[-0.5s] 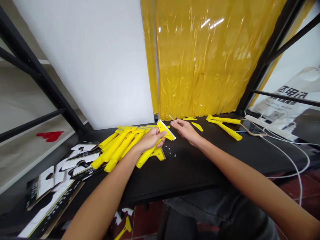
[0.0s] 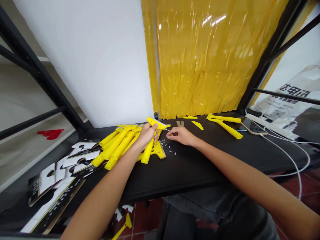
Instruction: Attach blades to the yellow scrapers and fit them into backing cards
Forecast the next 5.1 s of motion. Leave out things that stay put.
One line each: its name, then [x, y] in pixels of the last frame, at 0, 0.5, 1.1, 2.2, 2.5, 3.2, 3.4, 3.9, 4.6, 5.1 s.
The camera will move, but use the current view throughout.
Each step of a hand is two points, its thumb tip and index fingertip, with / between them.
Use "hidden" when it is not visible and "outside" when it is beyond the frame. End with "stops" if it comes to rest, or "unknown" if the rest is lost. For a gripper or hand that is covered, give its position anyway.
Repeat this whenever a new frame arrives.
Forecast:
small screwdriver: [171, 132] [166, 137] [167, 138] [173, 130] [174, 130] [173, 131] [173, 131] [173, 131] [173, 129] [172, 126]
left hand: [159, 124]/[157, 128] [166, 126]/[160, 130] [162, 126]/[159, 129] [165, 128]/[164, 132] [165, 128]/[164, 132] [166, 128]/[165, 134] [167, 128]/[164, 134] [166, 128]/[164, 133] [168, 129]/[165, 134] [169, 129]/[166, 134]
right hand: [166, 137]/[166, 138] [163, 141]/[162, 141] [166, 140]/[164, 141] [168, 131]/[166, 130] [167, 131]/[165, 130] [168, 133]/[164, 132] [167, 133]/[165, 132] [168, 132]/[164, 132] [166, 132]/[167, 132] [167, 133]/[171, 130]

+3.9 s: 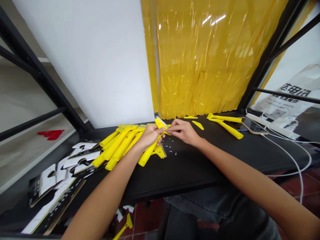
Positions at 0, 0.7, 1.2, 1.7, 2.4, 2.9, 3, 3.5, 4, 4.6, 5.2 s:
yellow scraper with blade: [153, 143] [152, 143] [153, 143] [156, 143] [153, 143] [152, 141] [152, 139] [157, 137] [152, 131] [159, 139] [162, 142]
small screwdriver: [174, 131] [173, 129] [173, 126] [174, 127] [174, 126] [173, 125] [173, 124] [175, 125] [175, 134] [182, 120] [179, 122]
left hand: [166, 129]/[164, 133] [168, 129]/[166, 134] [169, 129]/[167, 134] [168, 128]/[166, 131] [167, 131]/[168, 134] [168, 129]/[160, 121] [167, 129]/[161, 116] [169, 137]/[174, 135] [159, 115]/[156, 115] [170, 126]/[167, 124] [175, 129]/[170, 128]
right hand: [169, 132]/[165, 132] [167, 132]/[168, 132] [168, 133]/[172, 130] [167, 130]/[169, 129] [167, 131]/[169, 132] [167, 129]/[171, 131] [167, 128]/[172, 130] [169, 129]/[174, 130] [174, 142]/[172, 140] [173, 123]/[173, 124] [171, 126]/[173, 128]

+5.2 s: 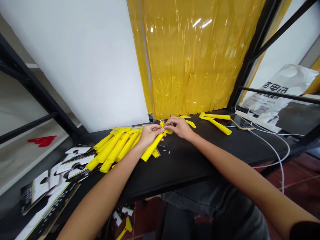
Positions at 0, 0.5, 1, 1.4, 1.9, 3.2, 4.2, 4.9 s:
yellow scraper with blade: [155, 142] [155, 142] [153, 140] [152, 139] [151, 139] [150, 138] stops
left hand: [167, 129]/[163, 128] [168, 130]/[164, 129] [160, 125]/[158, 125] [157, 124]/[156, 124] [157, 124]/[156, 125] [157, 123]/[154, 124] [153, 121]/[152, 122] [153, 121]/[151, 122]
right hand: [164, 127]/[165, 129] [163, 127]/[167, 127] [167, 122]/[162, 122] [168, 123]/[163, 122] [168, 123]/[164, 122] [169, 121]/[167, 119] [168, 119]/[169, 123] [168, 120]/[170, 123]

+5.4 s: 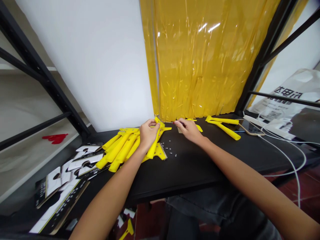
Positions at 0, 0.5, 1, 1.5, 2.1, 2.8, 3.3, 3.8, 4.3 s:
yellow scraper with blade: [155, 139] [158, 142] [158, 142] [155, 137] [152, 138] [152, 138] [158, 140] [159, 128] [159, 131]
small screwdriver: [174, 123] [176, 123] [177, 123] [176, 123] [174, 141] [170, 136] [191, 114] [198, 108] [183, 119]
left hand: [160, 123]/[159, 123] [164, 129]/[164, 129] [164, 128]/[163, 125] [160, 124]/[159, 123] [160, 125]/[158, 125] [162, 126]/[163, 127] [169, 130]/[168, 128] [164, 131]/[179, 124] [167, 133]/[173, 130]
right hand: [175, 123]/[177, 127] [177, 120]/[180, 124] [178, 118]/[185, 130] [177, 121]/[178, 126] [170, 140]/[168, 139] [170, 142]/[170, 142] [179, 117]/[180, 118] [186, 112]/[189, 115] [175, 124]/[176, 124]

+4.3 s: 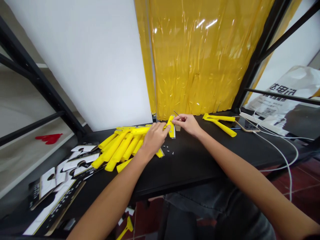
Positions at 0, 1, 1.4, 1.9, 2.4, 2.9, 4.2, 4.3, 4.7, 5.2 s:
yellow scraper with blade: [155, 129] [154, 129] [155, 131] [150, 126] [153, 133] [156, 137] [151, 135] stops
small screwdriver: [179, 117] [178, 113] [176, 116] [173, 127] [169, 141] [175, 121] [170, 119] stops
left hand: [164, 131]/[169, 128] [166, 131]/[169, 128] [160, 132]/[170, 121] [158, 122]/[159, 111] [158, 122]/[157, 123] [163, 127]/[162, 126] unknown
right hand: [171, 122]/[173, 122] [170, 122]/[174, 119] [170, 124]/[175, 124] [174, 119]/[171, 129] [164, 146]/[163, 146] [169, 123]/[170, 124] [173, 122]/[169, 119] [172, 123]/[168, 121] stops

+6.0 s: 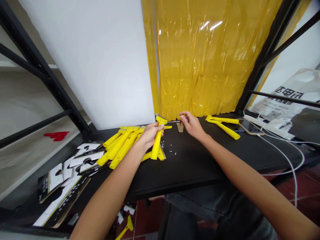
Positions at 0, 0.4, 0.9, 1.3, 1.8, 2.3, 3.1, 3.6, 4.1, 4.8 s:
yellow scraper with blade: [158, 137] [157, 136] [157, 136] [157, 135] [156, 135] [156, 136] [157, 136] [159, 137] [157, 136] [144, 136]
small screwdriver: [177, 121] [174, 121] [175, 120] [176, 119] [175, 119] [175, 119] [174, 120] [177, 120] [177, 121] [215, 103]
left hand: [164, 126]/[162, 126] [162, 123]/[161, 125] [163, 124]/[162, 125] [163, 123]/[162, 124] [162, 122]/[160, 124] [163, 124]/[162, 125] [163, 123]/[160, 121] [168, 125]/[162, 124] [165, 124]/[161, 122] [146, 126]/[144, 127]
right hand: [180, 118]/[179, 116] [178, 121]/[177, 123] [179, 118]/[179, 122] [179, 118]/[180, 123] [178, 121]/[179, 120] [179, 119]/[181, 123] [177, 122]/[177, 124] [180, 118]/[181, 122] [180, 115]/[181, 123] [216, 103]/[216, 103]

